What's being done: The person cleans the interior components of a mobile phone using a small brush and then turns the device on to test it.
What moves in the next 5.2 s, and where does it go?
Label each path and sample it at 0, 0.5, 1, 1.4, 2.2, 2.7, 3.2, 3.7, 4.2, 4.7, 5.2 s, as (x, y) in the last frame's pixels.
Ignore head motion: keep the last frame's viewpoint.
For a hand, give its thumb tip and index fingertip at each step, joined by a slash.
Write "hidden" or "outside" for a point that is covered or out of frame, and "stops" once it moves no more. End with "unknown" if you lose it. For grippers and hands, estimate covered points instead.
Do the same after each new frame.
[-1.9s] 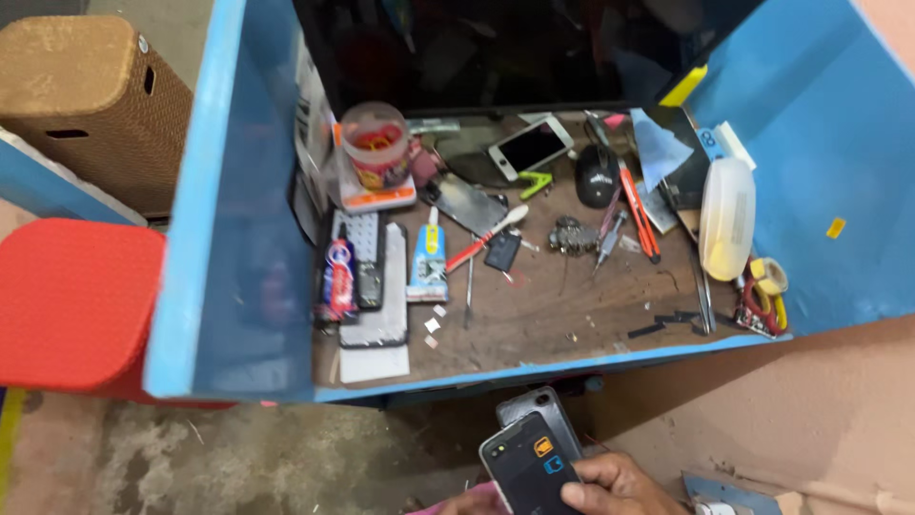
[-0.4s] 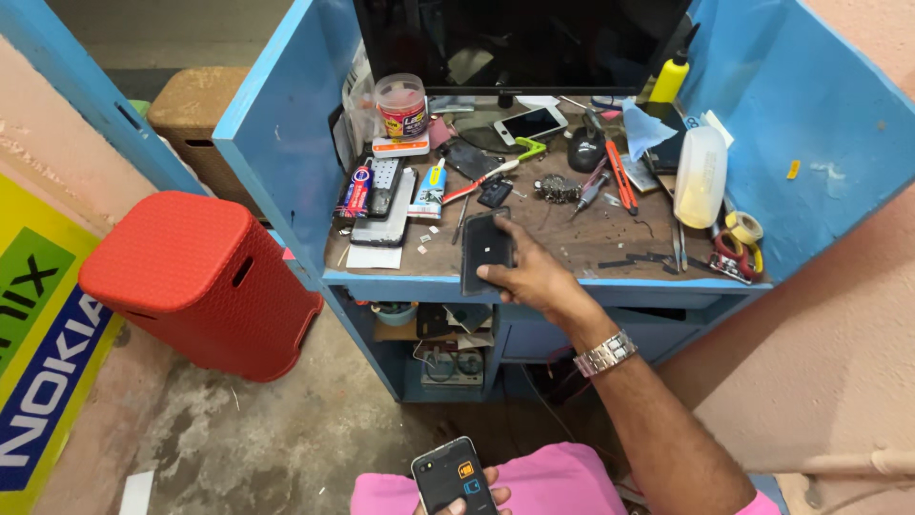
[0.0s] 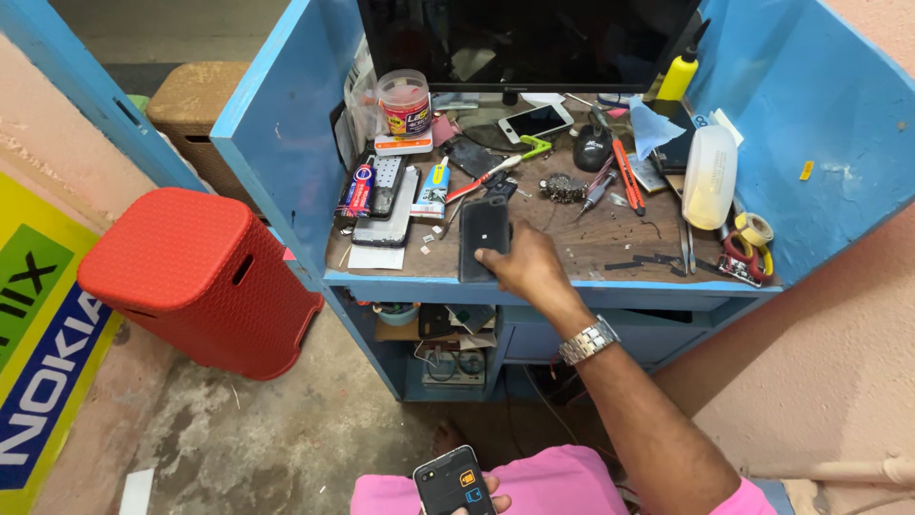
black BlackBerry phone: (456, 491) (442, 483) (448, 479) (448, 479) (484, 487) (492, 489) (489, 490) (486, 488) (473, 488) (490, 490) (511, 491)
left hand: (460, 498)/(465, 452) (464, 492)/(468, 448) (463, 492)/(468, 447) (464, 491)/(467, 446) (478, 478)/(485, 440) (488, 475)/(496, 434) (486, 475)/(497, 435) (480, 477)/(488, 433) (468, 480)/(472, 434) (486, 476)/(490, 435) (507, 475)/(515, 440)
right hand: (477, 256)/(500, 226) (576, 205)/(577, 192) (631, 213)/(624, 204) (596, 224)/(591, 214) (579, 262)/(577, 255) (580, 252)/(588, 245) (589, 248)/(591, 238) (638, 212)/(648, 220) (657, 206)/(664, 211) (451, 351)/(446, 334) (430, 335)/(426, 308)

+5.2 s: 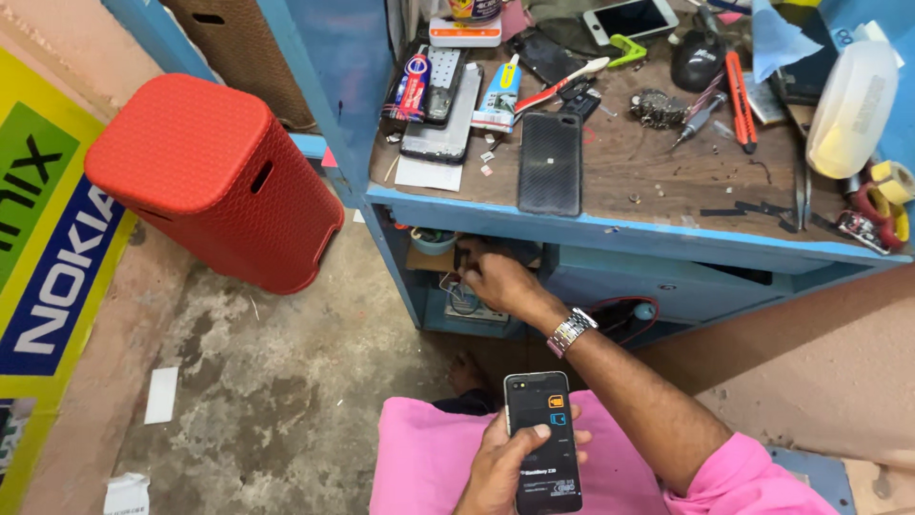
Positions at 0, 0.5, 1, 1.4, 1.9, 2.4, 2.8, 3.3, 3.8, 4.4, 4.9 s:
black BlackBerry phone: (543, 442) (533, 445) (542, 469) (530, 463) (520, 455) (518, 446) (510, 430) (498, 419) (504, 435) (510, 444) (506, 444)
left hand: (542, 427)/(550, 391) (533, 433)/(547, 401) (541, 454)/(559, 419) (531, 449)/(547, 411) (517, 441)/(531, 405) (516, 444)/(525, 404) (511, 438)/(519, 393) (503, 431)/(510, 386) (505, 436)/(514, 393) stops
right hand: (464, 271)/(461, 242) (476, 252)/(482, 243) (494, 236)/(491, 231) (464, 251)/(455, 231) (472, 242)/(470, 234) (477, 253)/(474, 246) (472, 254)/(471, 242) (586, 298)/(583, 298) (512, 297)/(512, 289) (453, 256)/(459, 223) (446, 248)/(457, 231)

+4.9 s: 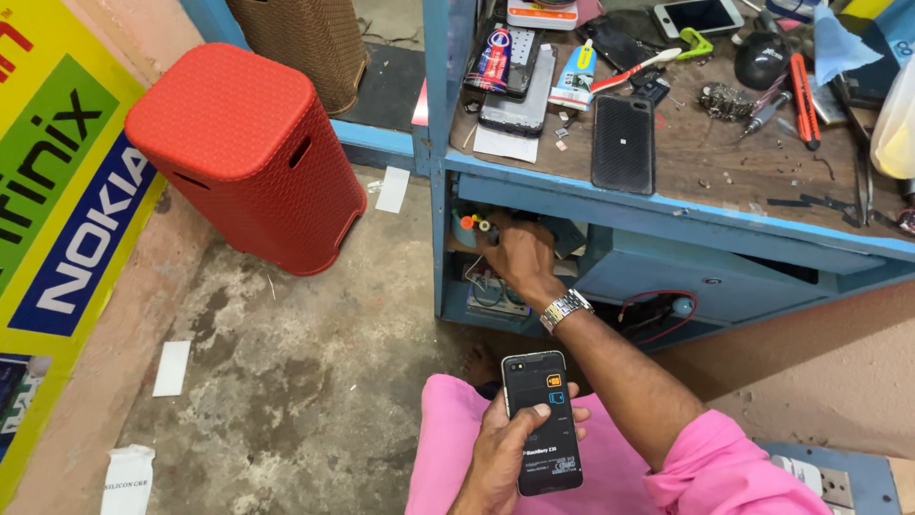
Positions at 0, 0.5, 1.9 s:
screwdriver with cream cap: (485, 226) (521, 217) (480, 230)
left hand: (544, 407)/(551, 375) (544, 402)/(553, 369) (523, 414)/(528, 378)
right hand: (478, 234)/(489, 219) (516, 222)/(521, 208) (601, 285)/(596, 278)

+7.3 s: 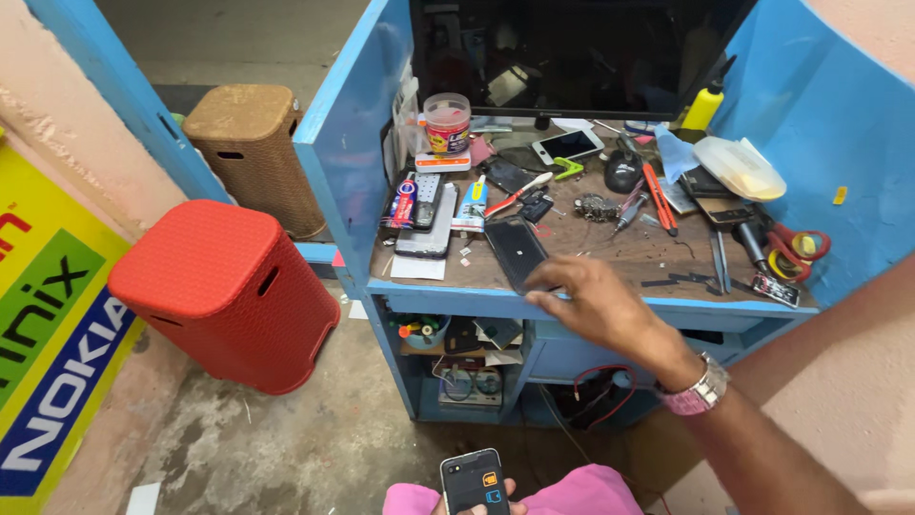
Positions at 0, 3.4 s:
right hand: (532, 299)/(533, 286) (453, 240)/(454, 225)

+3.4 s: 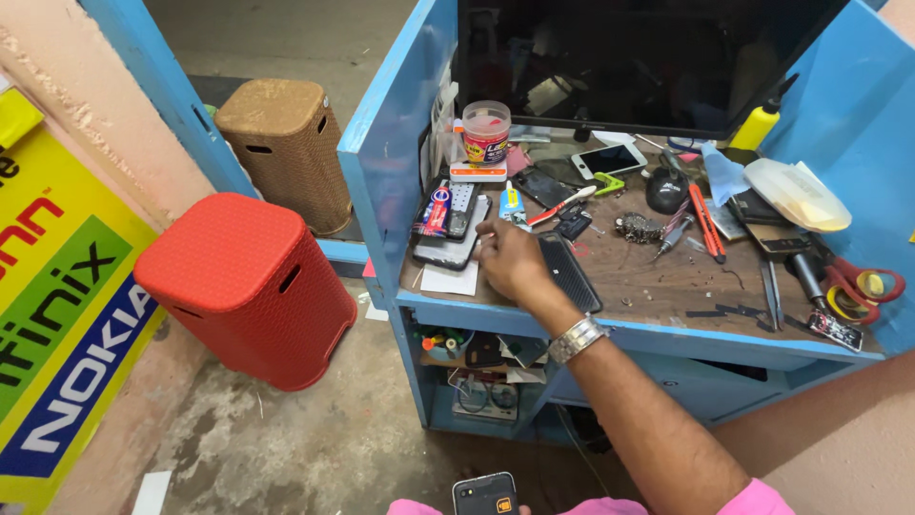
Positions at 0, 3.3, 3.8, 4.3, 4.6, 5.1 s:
right hand: (479, 247)/(481, 232) (654, 399)/(654, 387) (653, 390)/(644, 378) (601, 400)/(603, 438) (590, 407)/(597, 444) (467, 482)/(469, 505)

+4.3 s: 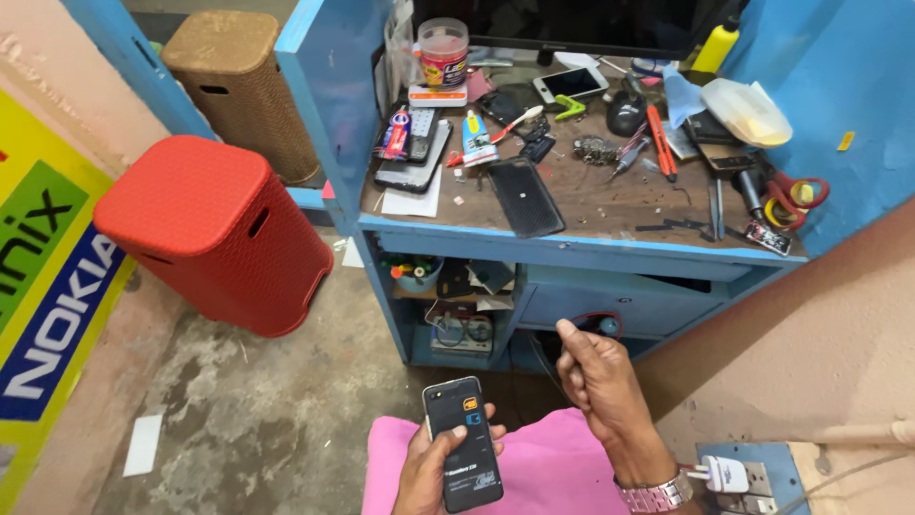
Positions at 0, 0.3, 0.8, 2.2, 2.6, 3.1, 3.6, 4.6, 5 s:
black BlackBerry phone: (463, 443) (467, 435) (465, 431) (477, 459) (478, 456) (473, 443) (472, 447) (469, 442) (470, 437)
left hand: (462, 428)/(469, 396) (467, 421)/(474, 393) (465, 420)/(474, 393) (477, 447)/(485, 410) (477, 442)/(486, 406) (469, 430)/(479, 393) (467, 434)/(477, 396) (459, 425)/(477, 394) (414, 402)/(478, 383)
right hand: (570, 327)/(571, 362) (560, 334)/(565, 368) (438, 406)/(441, 427) (589, 494)/(585, 502) (588, 486)/(584, 493) (586, 480)/(590, 480) (586, 469)/(587, 476) stops

